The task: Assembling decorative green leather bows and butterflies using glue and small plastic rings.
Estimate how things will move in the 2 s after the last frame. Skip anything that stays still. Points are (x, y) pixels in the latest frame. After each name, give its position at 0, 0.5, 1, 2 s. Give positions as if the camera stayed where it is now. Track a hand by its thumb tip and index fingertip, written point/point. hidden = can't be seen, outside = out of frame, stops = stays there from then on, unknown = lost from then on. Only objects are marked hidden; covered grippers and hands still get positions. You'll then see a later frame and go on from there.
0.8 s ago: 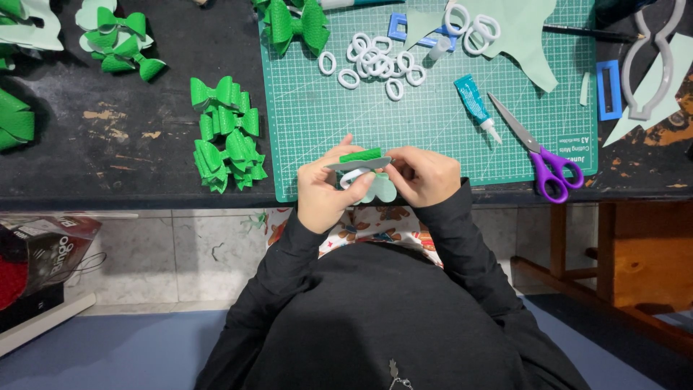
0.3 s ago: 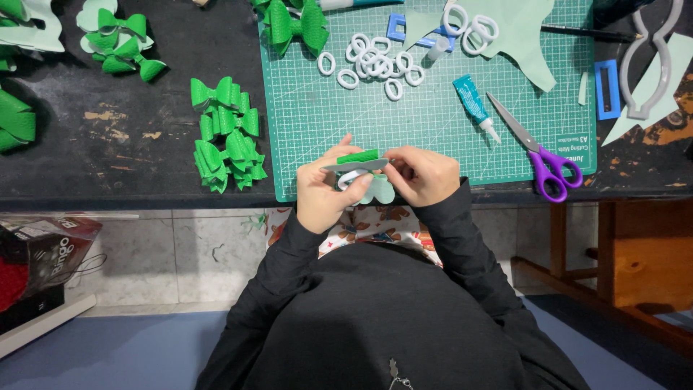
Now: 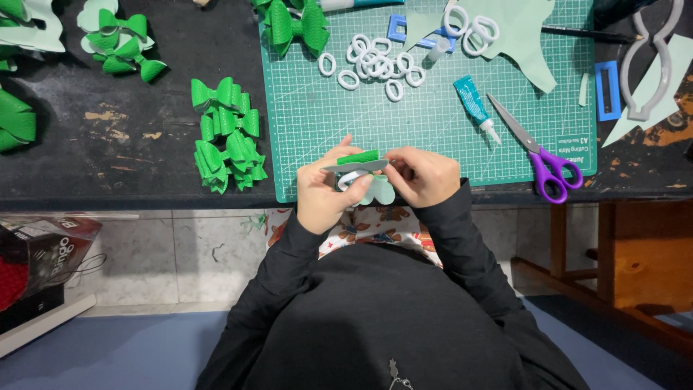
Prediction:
green leather bow with white ring: (360, 172) (358, 173) (357, 173) (337, 169)
left hand: (370, 181)/(373, 167) (370, 181)/(373, 169) (368, 182)/(371, 170) (343, 172)/(352, 165)
right hand: (385, 164)/(388, 155) (385, 164)/(388, 155) (384, 165)/(386, 156) (377, 184)/(378, 179)

